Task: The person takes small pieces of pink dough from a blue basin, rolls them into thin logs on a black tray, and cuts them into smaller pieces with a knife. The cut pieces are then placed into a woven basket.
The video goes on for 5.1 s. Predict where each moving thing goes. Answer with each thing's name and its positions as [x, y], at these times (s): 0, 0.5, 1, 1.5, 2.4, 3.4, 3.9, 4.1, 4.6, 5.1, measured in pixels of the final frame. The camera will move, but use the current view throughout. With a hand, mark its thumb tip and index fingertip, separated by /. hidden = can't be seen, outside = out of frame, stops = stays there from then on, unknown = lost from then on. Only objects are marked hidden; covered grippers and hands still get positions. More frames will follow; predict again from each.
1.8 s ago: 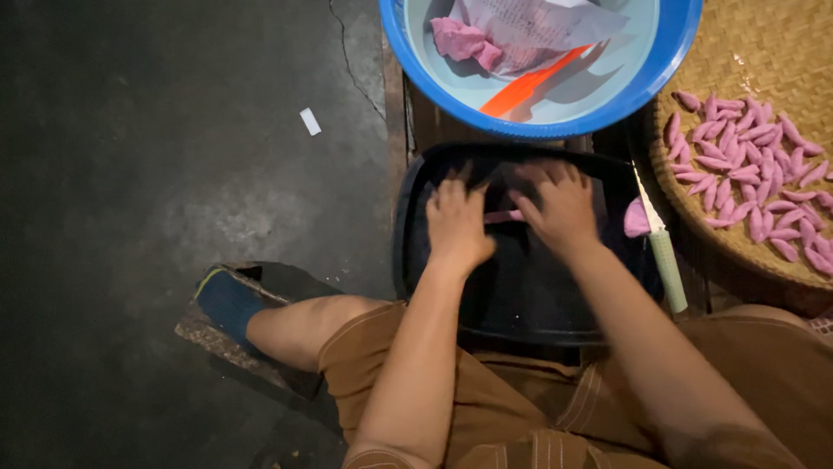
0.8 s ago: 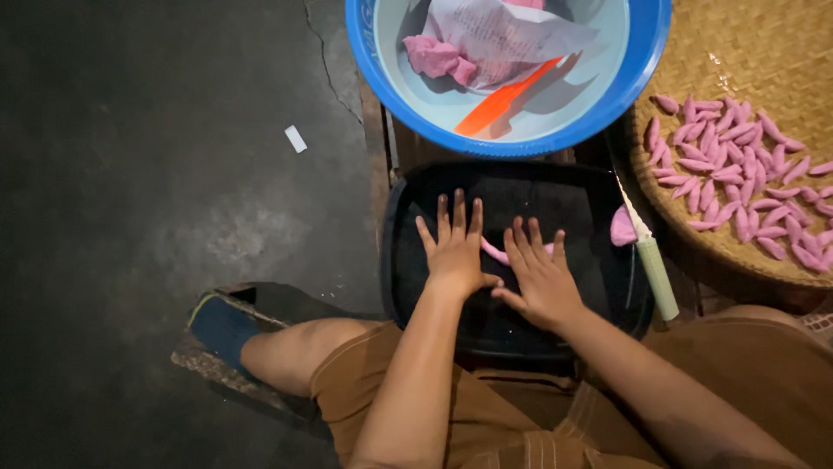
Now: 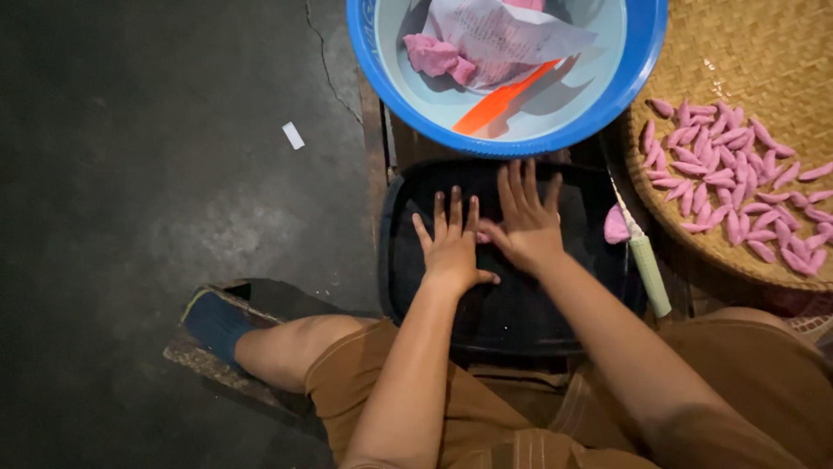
pink dough log: [488, 234] [501, 245] [506, 226] [507, 240] [508, 250] [508, 228] [501, 253] [498, 263] [495, 251] hidden
left hand: [496, 284]/[472, 196] [499, 279]/[475, 193] [471, 268]/[456, 191] [468, 258]/[455, 187] [471, 261]/[456, 196] [460, 237]/[459, 233] [506, 278]/[479, 192] [490, 287]/[480, 198] stops
right hand: [478, 226]/[505, 169] [486, 273]/[509, 214] [466, 207]/[476, 164] [459, 238]/[472, 186] [468, 266]/[477, 211] [555, 236]/[545, 213] [480, 214]/[505, 158] [488, 280]/[506, 217] [481, 253]/[503, 191] [475, 215]/[507, 158]

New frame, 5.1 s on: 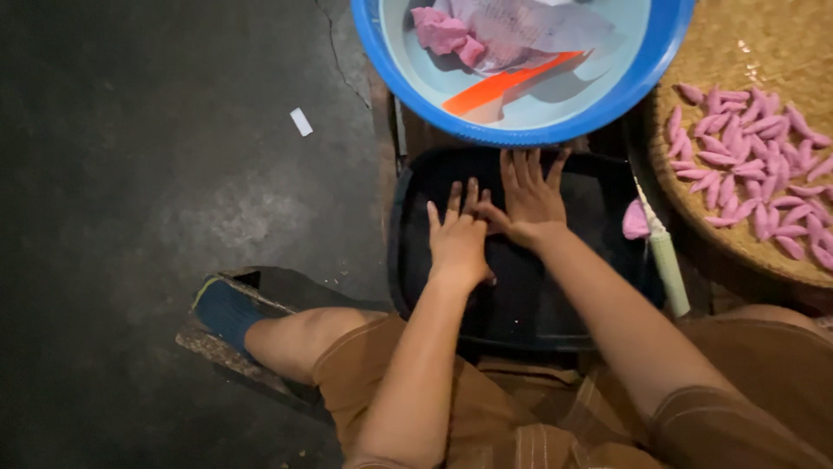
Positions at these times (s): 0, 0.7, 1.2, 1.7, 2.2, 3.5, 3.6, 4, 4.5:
pink dough log: hidden hidden hidden [509, 251] [502, 227] [517, 262] [519, 238] [521, 276] [522, 249]
left hand: [490, 283]/[484, 193] [490, 283]/[485, 190] [489, 281]/[487, 190] [498, 264]/[493, 181] [485, 269]/[474, 188] [476, 238]/[468, 180] [473, 243]/[468, 182] stops
right hand: [480, 208]/[511, 149] [483, 235]/[505, 172] [482, 216]/[508, 154] [491, 259]/[505, 199] [503, 170]/[502, 150] [499, 238]/[516, 192] [505, 192]/[530, 153] [502, 271]/[522, 222] [490, 233]/[516, 181]

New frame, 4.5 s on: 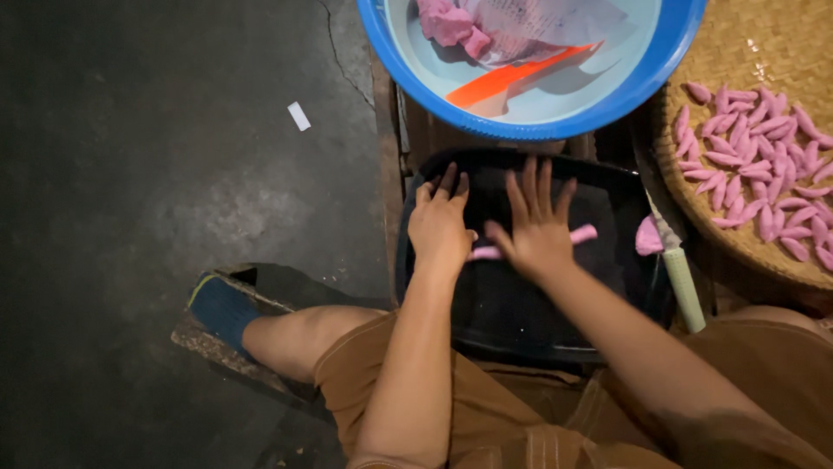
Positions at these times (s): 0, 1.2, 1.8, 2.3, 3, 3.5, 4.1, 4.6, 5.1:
pink dough log: [521, 245] [519, 232] [504, 225] [504, 237] [509, 238] [513, 242] [529, 233] [512, 224] [557, 206]
left hand: [471, 239]/[463, 174] [509, 256]/[498, 180] [499, 273]/[490, 183] [498, 274]/[488, 185] [500, 271]/[490, 181] [499, 271]/[491, 179] [493, 273]/[490, 187] [458, 165]/[465, 159] [524, 224]/[529, 209]
right hand: [489, 228]/[517, 176] [519, 191]/[535, 151] [497, 185]/[536, 133] [495, 210]/[519, 157] [501, 202]/[522, 155] [524, 220]/[552, 167] [565, 152]/[579, 132] [505, 232]/[504, 223] [598, 196]/[613, 173]

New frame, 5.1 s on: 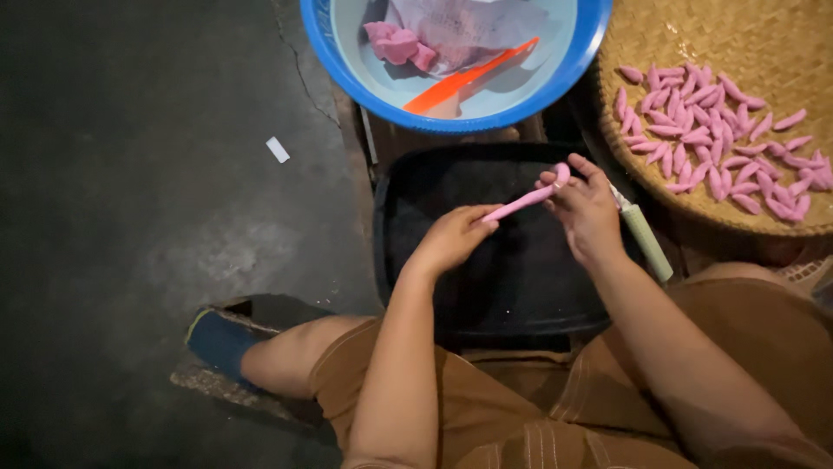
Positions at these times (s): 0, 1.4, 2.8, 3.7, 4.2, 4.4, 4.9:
pink dough log: [523, 202] [537, 242] [548, 243] [494, 215] [491, 240] [490, 233] [495, 247]
left hand: [494, 225]/[497, 209] [468, 233]/[458, 222] [469, 227]/[461, 215] [442, 241]/[441, 231] [473, 262]/[459, 190] [471, 263]/[458, 186] [465, 271]/[458, 190]
right hand: [561, 187]/[573, 163] [505, 278]/[511, 214] [498, 296]/[497, 235] [556, 214]/[546, 202] [461, 255]/[472, 201] [452, 239]/[471, 176] [462, 292]/[465, 225]

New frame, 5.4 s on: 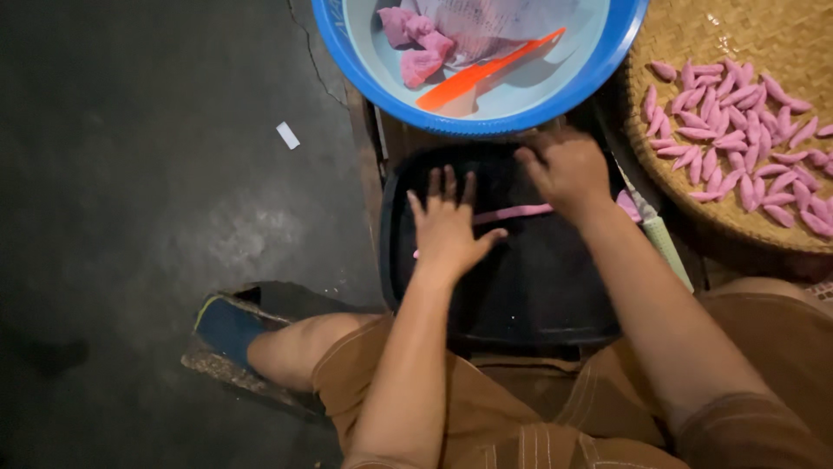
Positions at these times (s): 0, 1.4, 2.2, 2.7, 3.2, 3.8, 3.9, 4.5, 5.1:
pink dough log: [504, 214] [517, 204] [528, 223] [548, 253] [552, 253] [551, 254] [552, 254] [548, 248] [548, 241]
knife with pale green handle: [649, 219] [654, 199] [669, 214] [646, 239] [598, 249] [610, 235] [602, 236] [589, 234] [577, 236]
left hand: [503, 237]/[468, 174] [475, 220]/[465, 211] [542, 243]/[521, 227] [543, 280]/[515, 281] [553, 227]/[536, 201] [541, 214]/[517, 181] [539, 213]/[514, 181] [536, 204]/[508, 178] [534, 201]/[509, 177]
right hand: [517, 160]/[525, 139] [639, 219]/[646, 181] [616, 215]/[630, 191] [619, 239]/[629, 228] [577, 265]/[587, 246] [587, 253]/[594, 242] [580, 259]/[587, 248] [581, 250]/[583, 237] [582, 250]/[587, 238]

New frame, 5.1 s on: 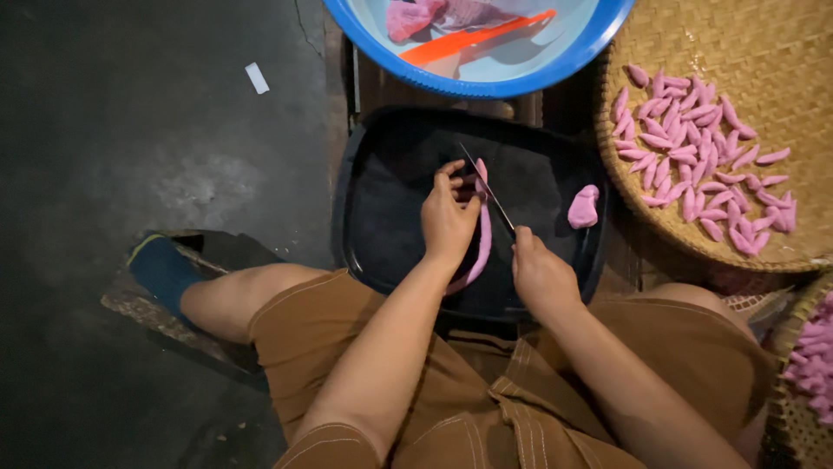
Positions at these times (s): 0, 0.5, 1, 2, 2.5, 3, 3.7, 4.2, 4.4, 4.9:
pink dough log: [485, 234] [484, 231] [482, 226] [478, 217] [477, 217] [479, 216] [478, 225] [479, 211] [478, 209] [469, 207]
knife with pale green handle: [513, 233] [509, 218] [529, 208] [512, 224] [511, 225] [510, 222] [505, 225] [495, 212] [506, 211] [504, 212]
left hand: [480, 193]/[460, 163] [479, 196]/[460, 165] [487, 214]/[492, 181] [478, 194]/[465, 179] [478, 192]/[466, 182] [479, 194]/[466, 179] [478, 200]/[465, 184] [481, 207]/[471, 195] [481, 210]/[471, 192] [475, 197]/[456, 173]
right hand: [515, 249]/[521, 239] [507, 232]/[518, 231] [524, 222]/[538, 224] [508, 243]/[521, 244] [506, 243]/[519, 244] [507, 236]/[521, 230] [500, 242]/[513, 240] [496, 231]/[507, 224] [502, 226]/[515, 223] [500, 232]/[513, 230]

